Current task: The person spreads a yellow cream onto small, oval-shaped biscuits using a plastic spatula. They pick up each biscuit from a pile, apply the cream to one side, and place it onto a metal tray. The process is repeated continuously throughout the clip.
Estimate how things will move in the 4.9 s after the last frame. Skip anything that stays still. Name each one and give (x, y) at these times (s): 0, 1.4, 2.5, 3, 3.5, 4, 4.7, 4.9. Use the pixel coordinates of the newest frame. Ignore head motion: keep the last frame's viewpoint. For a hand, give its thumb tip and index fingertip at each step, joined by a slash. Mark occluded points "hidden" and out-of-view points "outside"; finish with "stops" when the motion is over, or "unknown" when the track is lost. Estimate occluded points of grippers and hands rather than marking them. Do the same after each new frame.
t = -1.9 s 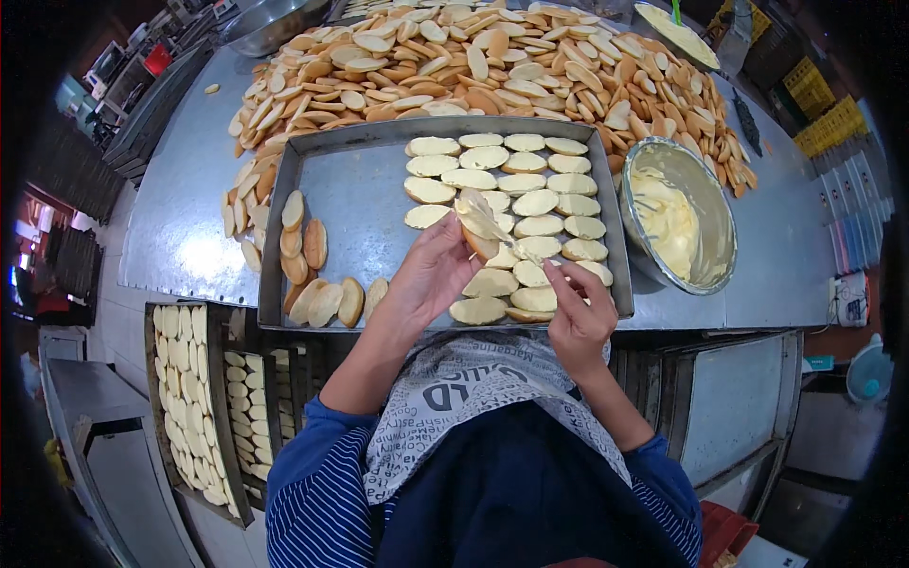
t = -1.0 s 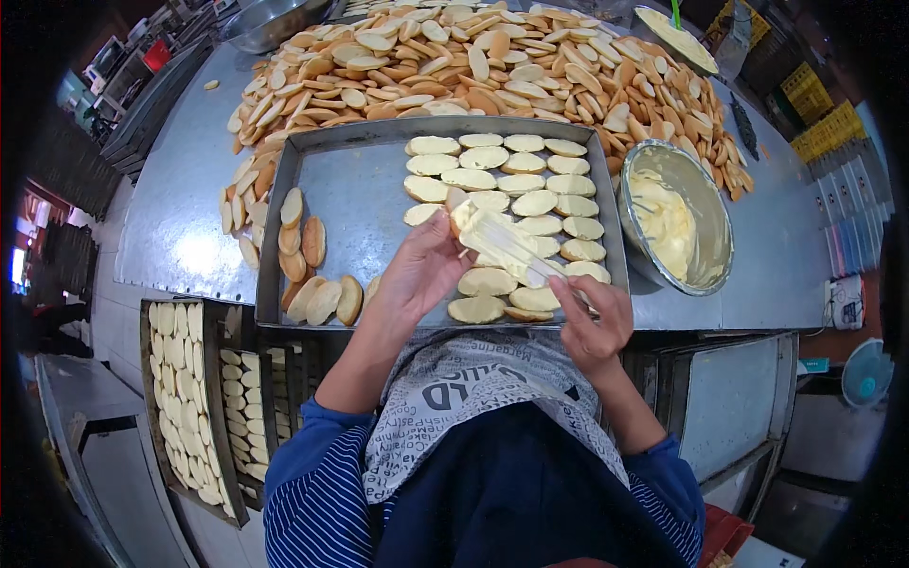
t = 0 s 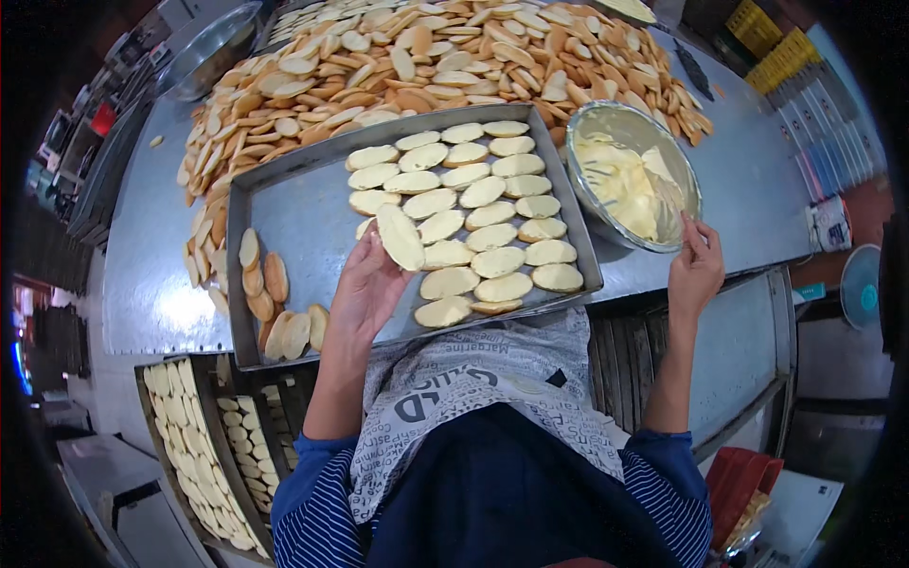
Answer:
plastic spatula: (670, 192) (633, 204) (689, 222) (667, 215) (640, 212) (666, 207) (484, 217) (477, 225)
oval biscuit: (399, 237) (591, 182) (377, 216) (380, 251) stops
oval biscuit: (276, 277) (276, 277) (276, 277) (276, 277) (279, 266) (287, 250) (454, 234) (441, 230)
left hand: (377, 239)/(391, 211) (569, 166)/(573, 159) (372, 231)/(364, 203) (377, 264)/(368, 237) (287, 276)/(271, 262) (294, 262)/(277, 245) (424, 221)/(447, 208) (415, 220)/(438, 205)
right hand: (688, 245)/(684, 212) (677, 261)/(660, 225) (700, 262)/(702, 244) (688, 249)/(685, 229) (661, 221)/(650, 213) (684, 220)/(678, 210) (537, 263)/(522, 234) (543, 270)/(515, 243)

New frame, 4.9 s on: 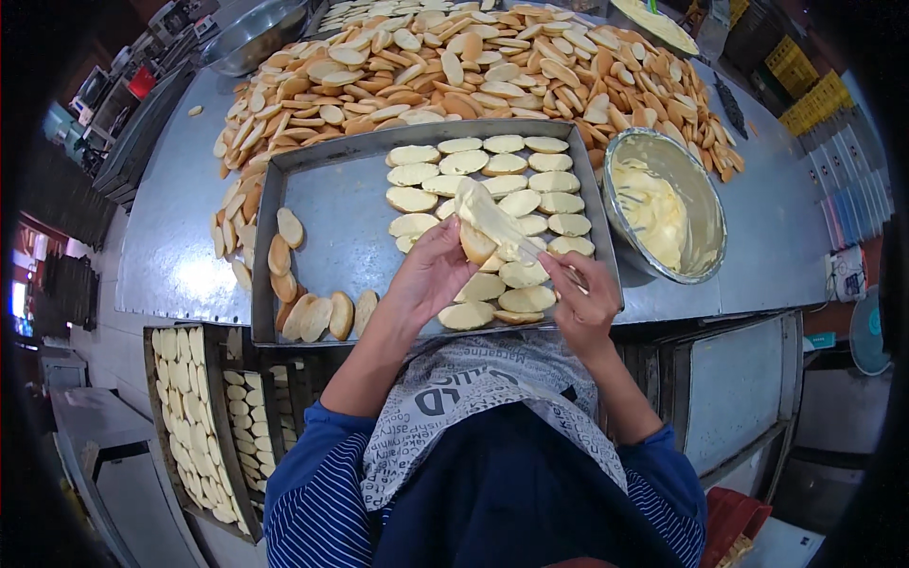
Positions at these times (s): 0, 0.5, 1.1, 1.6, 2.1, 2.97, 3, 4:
plastic spatula: (511, 234) (504, 257) (524, 216) (537, 258) (569, 255) (684, 239) (682, 239) (607, 227)
oval biscuit: (477, 234) (449, 207) (448, 224) (376, 247) (393, 277) stops
oval biscuit: (365, 311) (365, 311) (365, 311) (365, 311) (365, 311) (344, 300) (344, 299) (391, 254)
left hand: (453, 221)/(476, 209) (438, 210)/(453, 195) (448, 228)/(450, 201) (371, 245)/(376, 221) (396, 294)/(380, 266) (349, 294)/(336, 276) (349, 292)/(337, 275) (387, 237)/(412, 226)
right hand: (569, 286)/(547, 256) (583, 303)/(555, 270) (580, 270)/(559, 234) (597, 295)/(578, 271) (610, 287)/(605, 269) (705, 250)/(700, 235) (701, 250)/(694, 236) (631, 269)/(628, 249)

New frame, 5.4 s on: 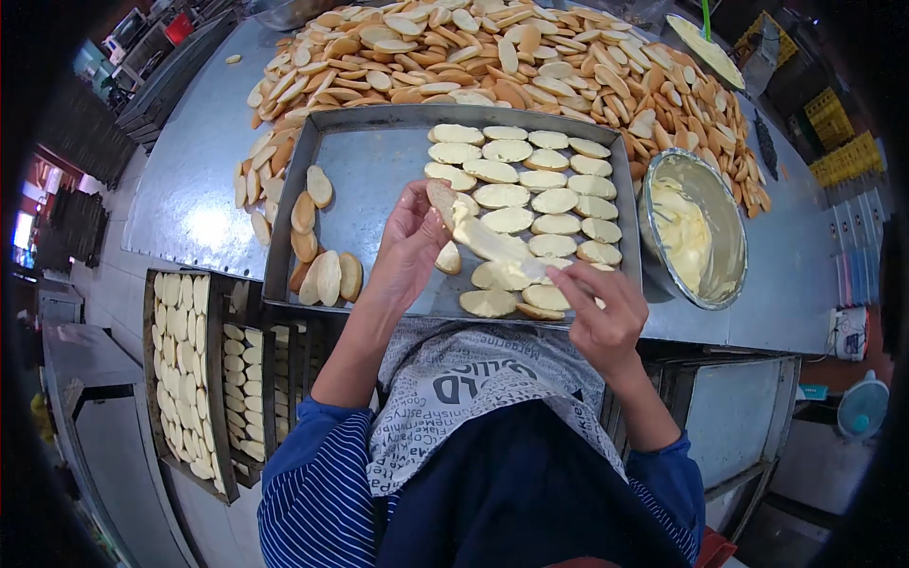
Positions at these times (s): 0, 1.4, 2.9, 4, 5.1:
plastic spatula: (514, 256) (507, 232) (588, 245) (721, 254) (711, 250)
oval biscuit: (449, 207) (452, 219) (439, 306) stops
oval biscuit: (328, 277) (328, 277) (328, 277) (327, 282) (434, 201)
left hand: (437, 206)/(441, 183) (447, 225)/(432, 193) (406, 288)/(406, 257) (348, 262)/(324, 239) (401, 196)/(429, 184)
right hand: (585, 303)/(558, 272) (581, 292)/(552, 253) (631, 287)/(623, 262) (735, 278)/(733, 258) (725, 277)/(722, 266)

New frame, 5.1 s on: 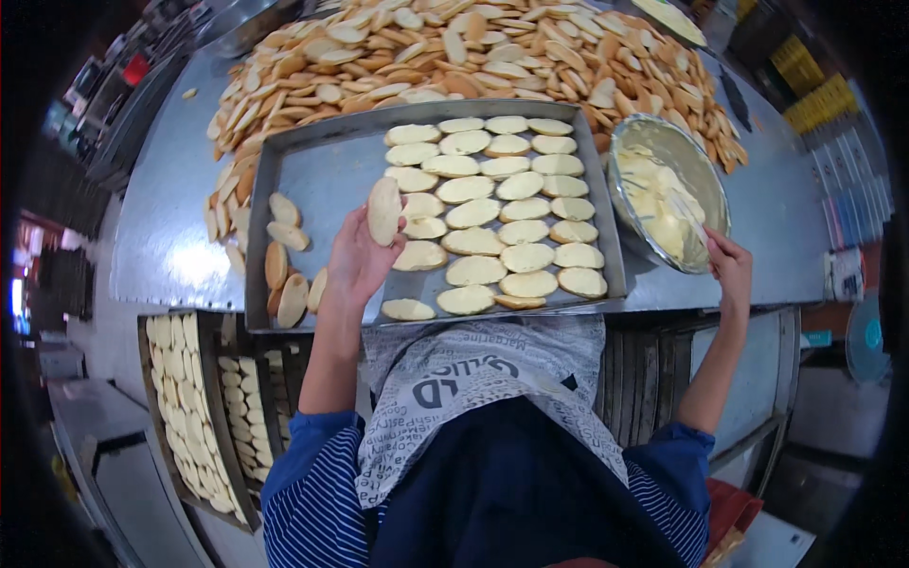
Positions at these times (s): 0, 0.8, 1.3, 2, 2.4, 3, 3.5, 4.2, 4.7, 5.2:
plastic spatula: (690, 213) (678, 221) (644, 216) (520, 238) (516, 265) (532, 182) (495, 243) (549, 193) (580, 204) (678, 200)
oval biscuit: (384, 210) (426, 210) (463, 209) (454, 195) (440, 196) (456, 223) (436, 238) (384, 265) (408, 282) (417, 281)
left hand: (362, 206)/(388, 189) (399, 213)/(422, 203) (434, 211)/(459, 200) (429, 203)/(452, 183) (419, 201)/(434, 180) (431, 222)/(448, 194) (412, 236)/(425, 210) (383, 278)/(375, 244) (396, 303)/(385, 274) (316, 251)/(303, 246)
right hand: (709, 239)/(705, 228) (699, 234)/(690, 224) (662, 246)/(658, 227) (596, 291)/(567, 258) (590, 305)/(560, 276) (581, 243)/(558, 207) (554, 294)/(529, 268) (592, 260)/(577, 224) (612, 266)/(605, 233) (687, 242)/(687, 215)

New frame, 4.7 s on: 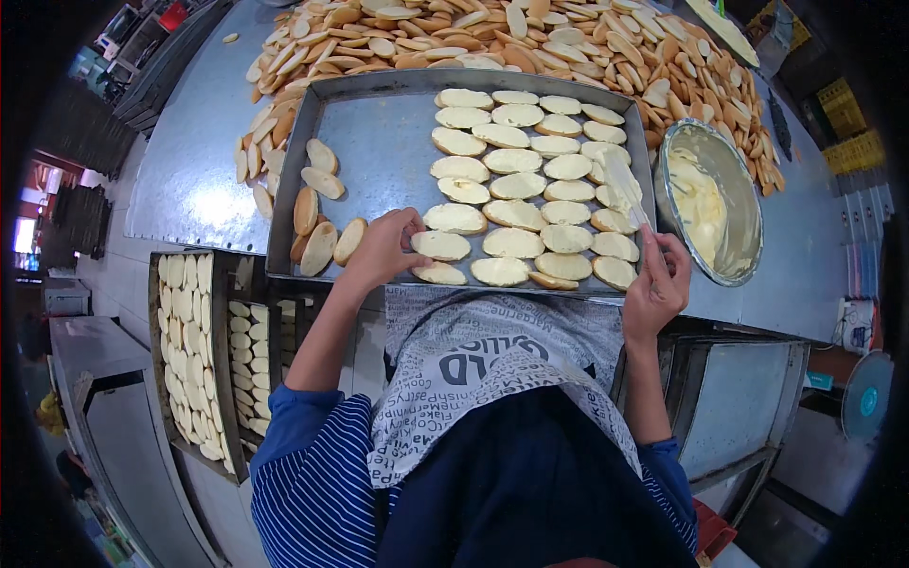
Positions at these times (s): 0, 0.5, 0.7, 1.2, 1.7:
plastic spatula: (628, 195) (719, 209) (713, 230) (723, 223) (638, 182)
oval biscuit: (322, 156) (322, 156) (322, 156) (322, 147) (458, 168)
left hand: (426, 265)/(419, 234) (350, 202)/(337, 196) (326, 179)/(301, 166) (332, 165)/(313, 143) (437, 152)/(468, 143)
right hand: (649, 261)/(649, 227) (721, 253)/(726, 226) (727, 246)/(727, 228) (737, 244)/(733, 233) (662, 226)/(656, 208)

